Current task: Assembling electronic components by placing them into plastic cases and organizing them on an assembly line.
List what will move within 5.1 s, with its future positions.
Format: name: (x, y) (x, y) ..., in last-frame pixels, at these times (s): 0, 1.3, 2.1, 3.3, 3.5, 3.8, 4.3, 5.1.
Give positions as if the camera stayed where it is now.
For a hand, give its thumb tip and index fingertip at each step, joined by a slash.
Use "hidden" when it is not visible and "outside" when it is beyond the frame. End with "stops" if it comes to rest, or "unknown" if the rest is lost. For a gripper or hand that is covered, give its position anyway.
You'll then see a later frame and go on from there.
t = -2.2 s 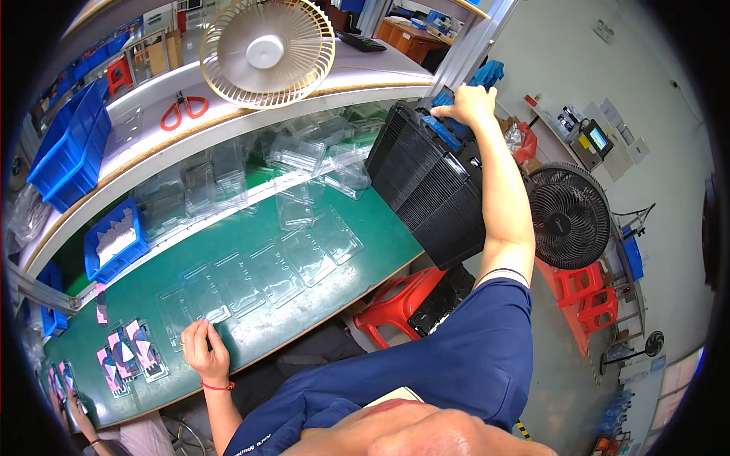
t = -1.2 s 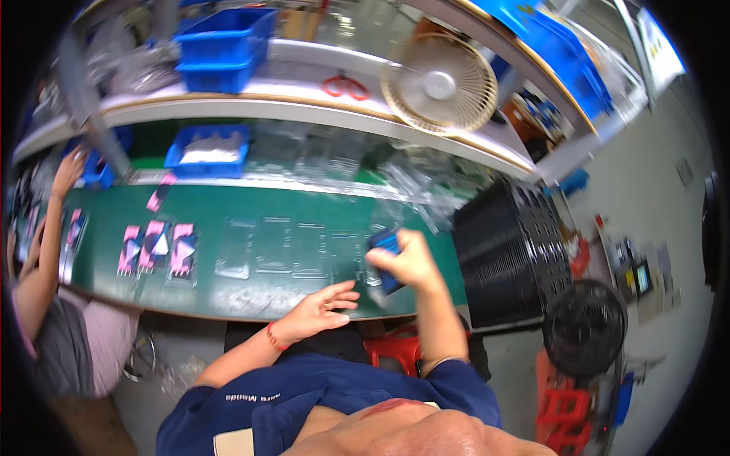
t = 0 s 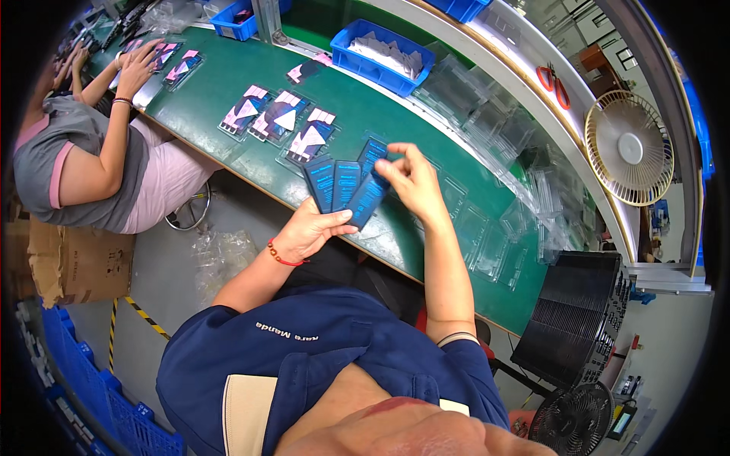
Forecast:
blue-labelled phone battery: (372, 155) (339, 145) stops
blue-labelled phone battery: (366, 199) (370, 164) stops
blue-labelled phone battery: (346, 186) (446, 205) (408, 185) stops
blue-labelled phone battery: hidden (397, 208) (465, 231) (434, 211) stops
blue-labelled phone battery: hidden (380, 196) (422, 219) (461, 236) stops
blue-labelled phone battery: (321, 182) (379, 194) (419, 208) (520, 265) (507, 264) (491, 240) stops
stack of phone batteries: (340, 189) (382, 201) (410, 212) hidden hidden hidden hidden hidden
left hand: (347, 212)/(354, 194) (390, 227)/(402, 212) (418, 239)/(426, 221) (448, 260)/(468, 240) (438, 253)/(453, 230) (426, 252)/(437, 224) (402, 73)/(394, 61) (389, 47)/(383, 48)
right hand: (376, 170)/(397, 149) (445, 208)/(463, 184) (461, 228)/(486, 215) (511, 265)/(520, 261) (493, 266)/(510, 257) (479, 266)/(498, 254) (485, 235)/(498, 224) (483, 235)/(499, 225)

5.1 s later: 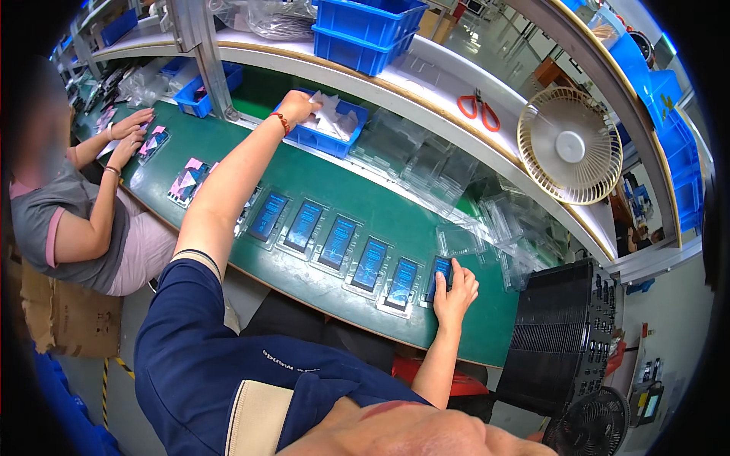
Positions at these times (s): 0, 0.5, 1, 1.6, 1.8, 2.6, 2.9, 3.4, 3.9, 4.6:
bunch of white triangular picks: (319, 108) (300, 97) (288, 217) (262, 225) (266, 226) (290, 236) (309, 249) (332, 258) (328, 256) (355, 280)
white triangular pick: hidden hidden hidden hidden hidden hidden hidden (368, 263) (370, 269) (303, 242)
left hand: (322, 107)/(318, 110) (298, 99)/(299, 94) (282, 222)/(285, 211) (263, 233)/(267, 220) (267, 231)/(271, 219) (298, 238)/(301, 230) (321, 253)/(320, 248) (338, 263)/(344, 254) (334, 261)/(339, 254) (364, 287)/(365, 280)
right hand: (438, 275)/(454, 261) (433, 255)/(443, 248) (306, 198)/(302, 199) (273, 215)/(274, 214) (302, 219)/(304, 215) (345, 245)/(346, 243) (333, 257)/(345, 249) (375, 260)/(379, 257) (389, 285)/(380, 261) (367, 285)/(374, 276)

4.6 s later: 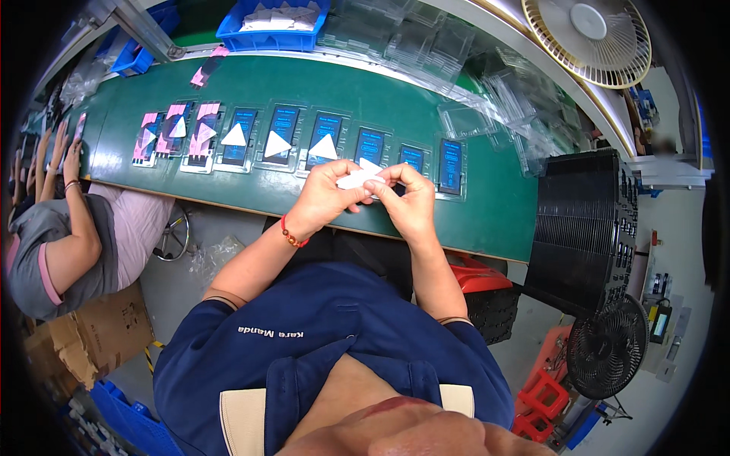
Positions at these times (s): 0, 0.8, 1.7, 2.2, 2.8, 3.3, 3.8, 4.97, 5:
blue-labelled phone battery: (451, 166) (451, 166) (408, 156) (375, 139) stops
clear plastic case: (451, 169) (451, 169) (410, 158) (378, 141) stops
pink and black adhesive packet: (209, 67) (209, 67) (224, 49) (212, 48) (178, 132) stops
bunch of pink adhesive packets: hidden hidden hidden hidden hidden hidden hidden (220, 79) (242, 88)
left hand: (369, 186)/(368, 179) (301, 22)/(297, 7) (234, 56)/(220, 46) (221, 51)/(212, 47) (188, 126)/(171, 119) (153, 41)/(155, 37) (154, 41)/(150, 46) (189, 110)/(188, 89) (220, 118)/(217, 93)
right hand: (372, 184)/(377, 172) (418, 211)/(443, 162) (364, 206)/(382, 164) (336, 196)/(349, 150) (340, 190)/(349, 146) (346, 199)/(359, 155) (343, 204)/(356, 162) (300, 135)/(312, 99) (287, 121)/(297, 90)

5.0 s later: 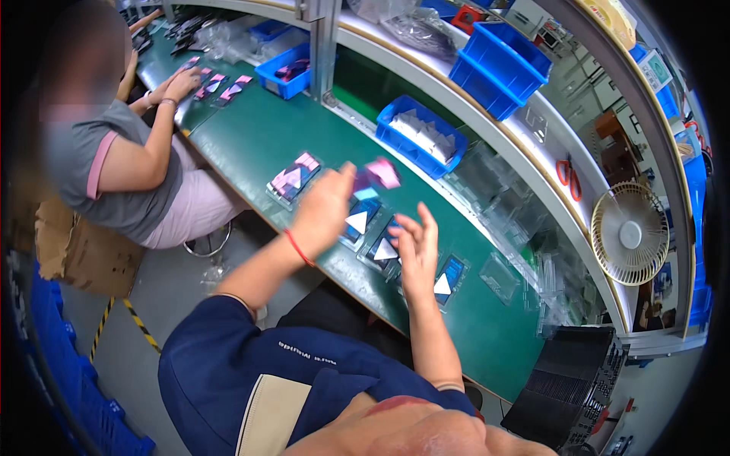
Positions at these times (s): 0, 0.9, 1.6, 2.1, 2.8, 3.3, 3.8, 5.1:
bunch of pink adhesive packets: (372, 179) (304, 222) (303, 222) (309, 229) (343, 238) (367, 249) (370, 249) (338, 111)
pink and black adhesive packet: hidden (343, 200) (326, 194) stops
left hand: (341, 191)/(350, 169) (303, 219)/(318, 220) (316, 232)/(317, 224) (315, 233)/(324, 237) (348, 248)/(354, 246) (370, 260)/(374, 250) (363, 249)/(375, 259) (335, 114)/(323, 100)
right hand: (399, 232)/(414, 208) (334, 206)/(338, 189) (323, 216)/(328, 201) (360, 212)/(375, 185) (395, 233)/(415, 209) (408, 266)/(414, 254) (421, 258)/(434, 240) (410, 304)/(441, 265)

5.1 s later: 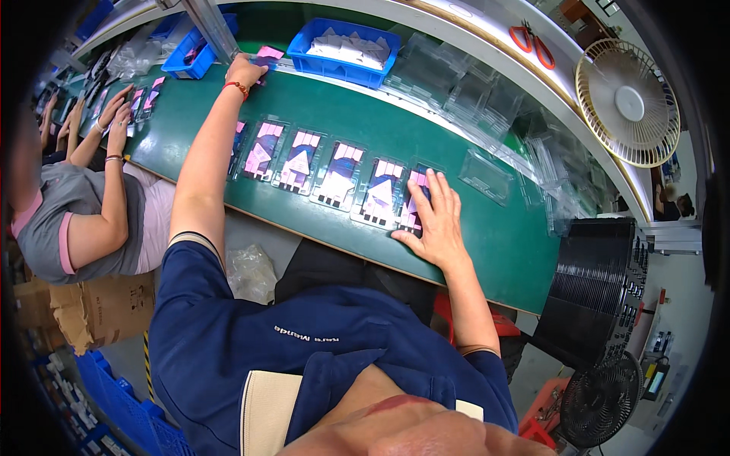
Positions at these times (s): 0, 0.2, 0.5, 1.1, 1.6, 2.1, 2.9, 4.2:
clear plastic case: (236, 148) (236, 148) (236, 148) (176, 143) (144, 133) (173, 130) stops
clear plastic case: (263, 150) (263, 150) (263, 150) (198, 143) (163, 129) (193, 131) stops
clear plastic case: (299, 160) (299, 160) (299, 160) (228, 148) (184, 131) (216, 135) stops
clear plastic case: (339, 176) (339, 176) (339, 176) (264, 158) (212, 136) (249, 133) stops
clear plastic case: (381, 192) (381, 192) (381, 192) (308, 169) (251, 135) (276, 136) stops
clear plastic case: (416, 198) (420, 197) (420, 196) (340, 176) (274, 140) hidden hidden hidden
pink and black adhesive packet: (229, 144) (229, 144) (229, 144) (177, 140) (147, 131) hidden hidden hidden
pink and black adhesive packet: (263, 149) (263, 149) (263, 149) (199, 142) (163, 128) hidden hidden hidden
pink and black adhesive packet: (299, 158) (299, 158) (299, 158) (225, 146) (183, 130) (217, 134) stops
pink and black adhesive packet: (339, 174) (339, 174) (339, 174) (260, 158) (212, 135) (250, 132) stops
pink and black adhesive packet: (382, 189) (382, 189) (382, 189) (308, 168) (252, 134) (275, 137) stops
pink and black adhesive packet: (415, 198) (418, 197) (417, 197) (339, 175) (274, 139) hidden hidden hidden
black plastic tray: hidden hidden hidden hidden hidden (632, 299) (646, 308) (495, 362)
left hand: (264, 66)/(249, 57) (258, 72)/(233, 57) (247, 149)/(218, 130) (250, 172)/(215, 157) (243, 180)/(216, 163) (121, 359)/(56, 317) (258, 450)/(141, 440) (437, 158)/(436, 152)
right hand: (394, 233)/(415, 182) (392, 235)/(410, 184) (389, 236)/(407, 183) (313, 207)/(323, 160) (251, 170)/(261, 120) (590, 254)/(614, 251) (631, 337)/(638, 333) (474, 327)/(478, 338)

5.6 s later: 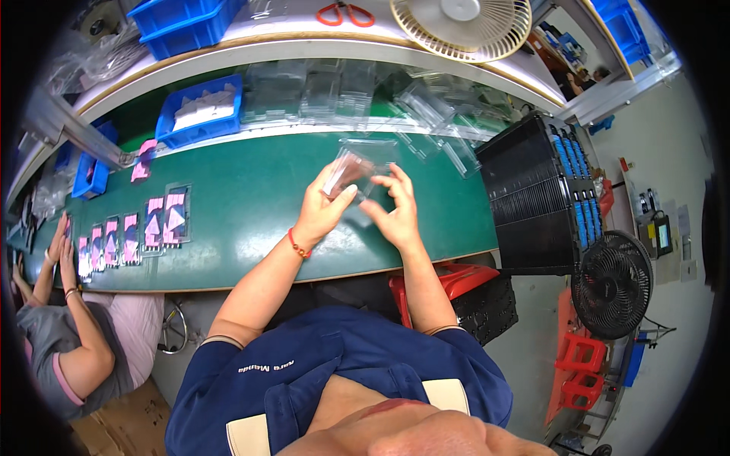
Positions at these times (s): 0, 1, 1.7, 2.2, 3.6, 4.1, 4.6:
clear plastic case: (351, 177) (376, 216) (430, 212) stops
clear plastic case: (348, 174) (371, 213) (356, 210) (380, 211) stops
clear plastic case: (346, 172) (369, 211) (348, 212) (326, 216) (326, 216) (326, 216) (265, 213)
clear plastic case: (460, 156) (460, 156) (460, 156) (460, 157) (279, 181) (279, 196) (225, 210)
clear plastic case: (417, 142) (417, 142) (417, 142) (417, 142) (417, 142) (415, 146) (332, 197)
left hand: (356, 187)/(350, 155) (365, 202)/(363, 209) (341, 202)/(338, 211) (302, 200)/(292, 189) (257, 201)/(260, 212) (295, 221)/(287, 193) (274, 243)/(259, 216)
right hand: (361, 199)/(377, 177) (373, 220)/(388, 183) (351, 218)/(362, 186) (459, 173)/(465, 173) (412, 195)/(449, 160) (415, 161)/(424, 154) (355, 219)/(354, 225)

